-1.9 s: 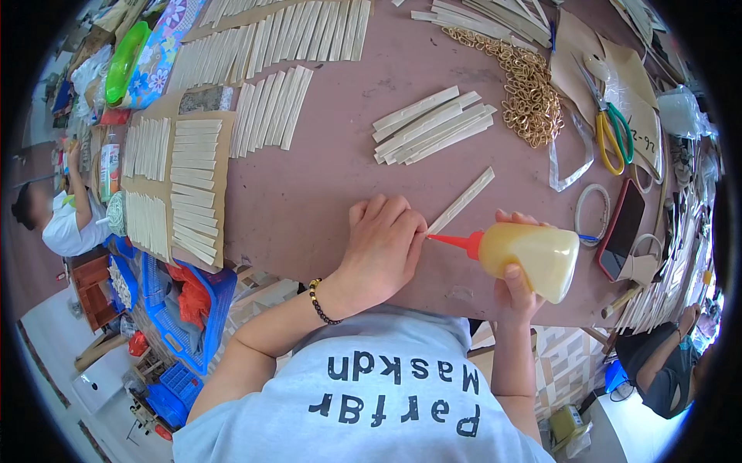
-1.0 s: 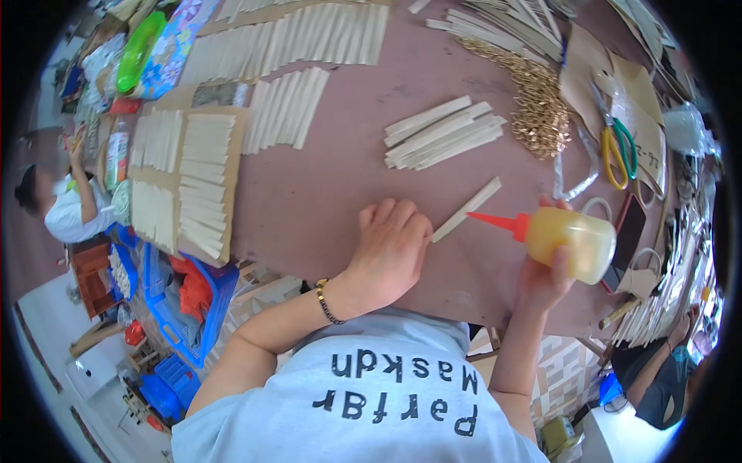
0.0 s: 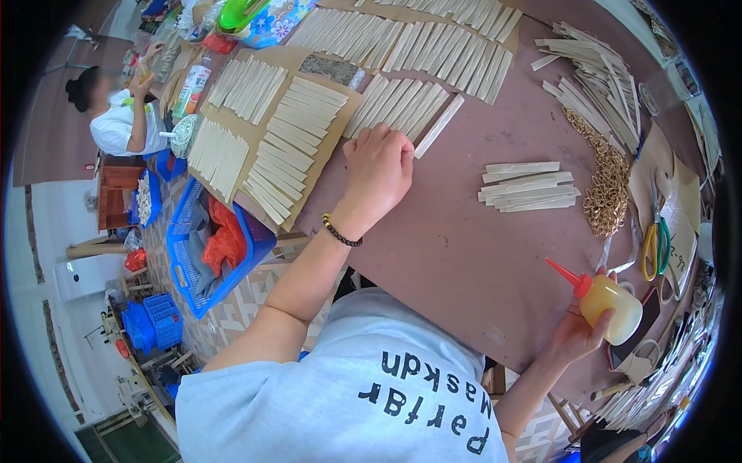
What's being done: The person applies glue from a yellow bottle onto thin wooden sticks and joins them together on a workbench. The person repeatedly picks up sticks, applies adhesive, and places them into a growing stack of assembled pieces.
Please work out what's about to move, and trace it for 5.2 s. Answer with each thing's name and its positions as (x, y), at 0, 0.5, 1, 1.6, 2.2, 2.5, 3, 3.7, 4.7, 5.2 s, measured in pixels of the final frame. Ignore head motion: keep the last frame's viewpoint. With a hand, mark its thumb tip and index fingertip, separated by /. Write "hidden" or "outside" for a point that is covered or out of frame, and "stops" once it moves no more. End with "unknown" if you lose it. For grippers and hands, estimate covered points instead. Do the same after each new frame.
yellow glue bottle with red nozzle: (607, 306) (607, 307) (608, 309) (606, 310) (608, 311) (609, 312) (601, 311) (598, 315) (552, 329) (572, 330)
left hand: (405, 154)/(405, 153) (411, 156)/(417, 134) (439, 130)/(439, 87) (436, 125)/(433, 85) (485, 198)/(486, 191) (492, 277)/(495, 270) (473, 266)/(480, 260) stops
right hand: (613, 311)/(617, 283) (615, 313)/(617, 284) (615, 316)/(618, 288) (614, 318)/(616, 288) (614, 319)/(615, 289) (615, 321)/(618, 290) (602, 308)/(618, 290) (596, 312)/(616, 293) (532, 334)/(579, 313) (550, 331)/(596, 318)

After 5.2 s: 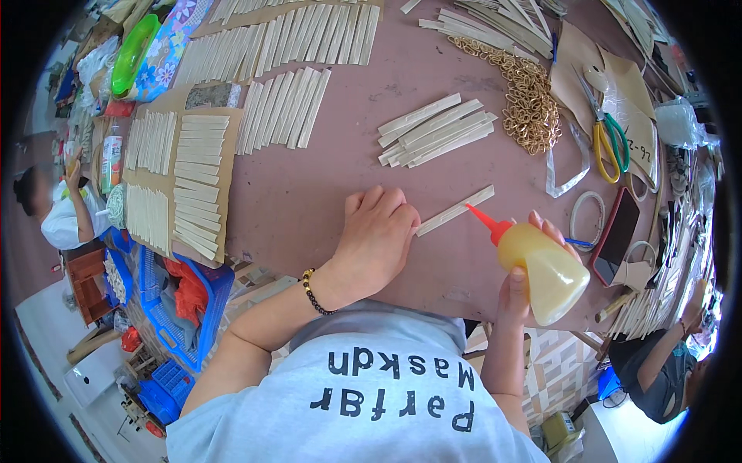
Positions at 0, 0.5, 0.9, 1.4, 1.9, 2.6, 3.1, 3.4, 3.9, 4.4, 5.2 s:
yellow glue bottle with red nozzle: (538, 266) (527, 274) (517, 273) (565, 256) (566, 253) (584, 238) stops
thin pale wooden stick: (456, 211) (456, 211) (456, 210) (455, 211) (457, 214) (340, 109) (332, 112) (336, 99) (337, 93) (334, 90) (327, 110)
left hand: (407, 229)/(413, 227) (408, 228)/(413, 226) (407, 228)/(411, 226) (406, 228)/(410, 226) (408, 230)/(412, 228) (314, 149)/(313, 144) (322, 152)/(314, 142) (339, 126)/(330, 100) (333, 111)/(323, 81) (343, 112)/(333, 84) (430, 216)/(427, 211)
right hand: (511, 276)/(564, 243) (502, 288)/(553, 249) (495, 288)/(543, 244) (550, 258)/(588, 232) (563, 261)/(582, 224) (596, 242)/(589, 211) unknown

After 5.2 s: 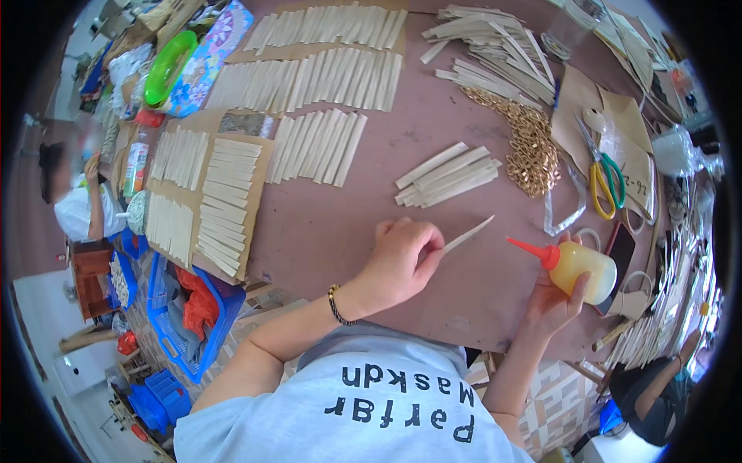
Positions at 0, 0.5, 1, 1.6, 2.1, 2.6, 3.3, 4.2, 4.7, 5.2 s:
yellow glue bottle with red nozzle: (579, 270) (562, 260) (555, 253) (524, 275) (510, 290) (517, 285) (545, 270) (573, 263) (568, 260) (567, 259)
thin pale wooden stick: (466, 236) (453, 240) (452, 241) (455, 242) (454, 240) (454, 241) (453, 241) (439, 235) (370, 149) (367, 152)
left hand: (437, 251)/(435, 247) (418, 271)/(421, 260) (413, 264)/(418, 260) (414, 264)/(419, 259) (411, 263)/(418, 261) (412, 264)/(418, 262) (412, 264)/(415, 261) (396, 257)/(400, 254) (345, 183)/(345, 180) (352, 186)/(348, 170)
right hand: (589, 274)/(582, 245) (563, 259)/(572, 235) (552, 250)/(568, 227) (516, 280)/(542, 244) (490, 300)/(528, 259) (503, 293)/(539, 255) (530, 271)/(565, 243) (582, 265)/(575, 236) (578, 260)/(571, 236) (578, 260)/(571, 236)

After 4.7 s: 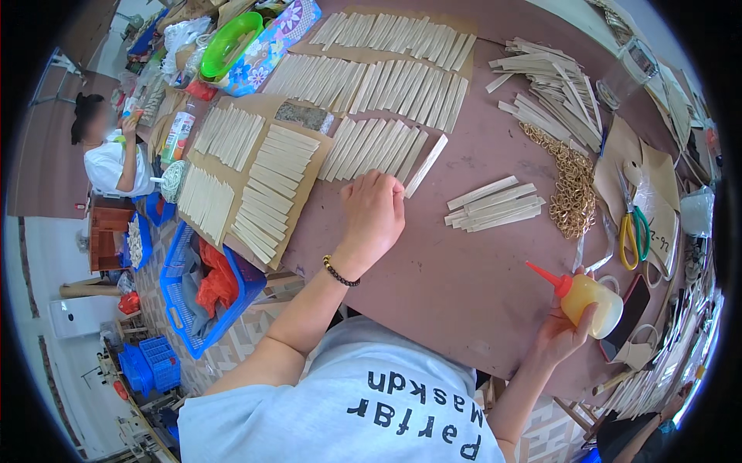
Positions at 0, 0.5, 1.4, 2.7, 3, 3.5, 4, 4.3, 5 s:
yellow glue bottle with red nozzle: (588, 303) (587, 302) (585, 302) (593, 306) (588, 306) (591, 288) (580, 293) (559, 308) (554, 311)
thin pale wooden stick: (482, 192) (482, 192) (482, 192) (511, 252) (500, 261) stops
left hand: (396, 194)/(398, 191) (403, 198)/(403, 182) (420, 167)/(424, 141) (471, 272)/(481, 267) (456, 290)/(463, 277) (456, 282)/(462, 275) stops
right hand: (597, 304)/(594, 281) (597, 305)/(594, 281) (597, 307)/(591, 282) (604, 313)/(599, 285) (596, 305)/(601, 285) (591, 282)/(605, 268) (581, 289)/(595, 269) (554, 308)/(577, 279) (546, 316)/(573, 283)

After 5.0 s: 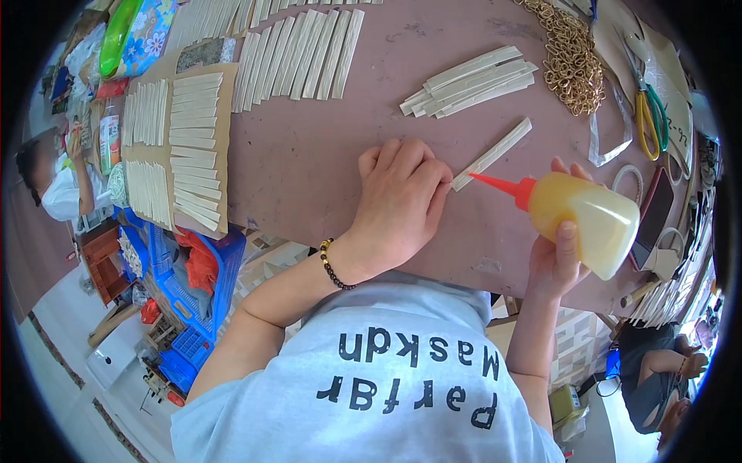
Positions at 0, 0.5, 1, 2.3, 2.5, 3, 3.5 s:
yellow glue bottle with red nozzle: (579, 218) (598, 207) (609, 202) (619, 187) (617, 184) stops
thin pale wooden stick: (492, 154) (492, 154) (492, 153) (264, 164) (261, 164) (254, 162) (254, 162)
left hand: (439, 187)/(444, 183) (440, 186)/(445, 183) (439, 185)/(445, 184) (258, 208)/(255, 208) (256, 206)/(252, 205) (248, 160)/(238, 158) (237, 153)/(232, 156)
right hand: (569, 227)/(596, 177) (593, 207)/(617, 169) (604, 194)/(628, 169) (632, 194)/(619, 155) (630, 192)/(617, 154) (629, 185)/(617, 148) (627, 185)/(617, 149)

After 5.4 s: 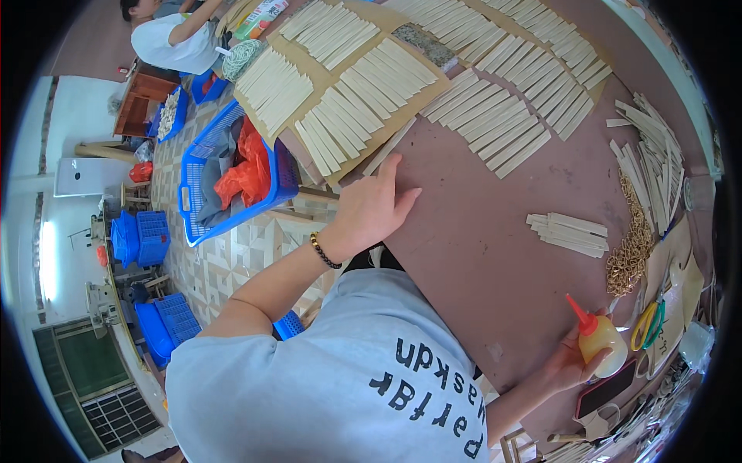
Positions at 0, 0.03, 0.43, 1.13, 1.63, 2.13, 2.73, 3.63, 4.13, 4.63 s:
yellow glue bottle with red nozzle: (601, 343) (600, 343) (601, 345) (595, 349) (597, 357) (599, 361) (596, 366) (587, 351) (571, 354) (546, 355)
thin pale wooden stick: hidden hidden hidden hidden (580, 238) (565, 252) (541, 277) (522, 287) stops
left hand: (411, 194)/(392, 160) (411, 194)/(392, 159) (411, 192)/(387, 154) (420, 210)/(411, 179) (544, 231)/(551, 226) (527, 242)/(538, 239) (506, 276)/(509, 270) (481, 286)/(487, 285) stops
right hand: (609, 351)/(609, 322) (609, 352)/(609, 323) (608, 354)/(610, 325) (604, 361)/(608, 333) (604, 370)/(610, 344) (606, 370)/(611, 346) (604, 374)/(609, 351) (588, 348)/(608, 336) (566, 354)/(594, 337) (531, 356)/(571, 337)

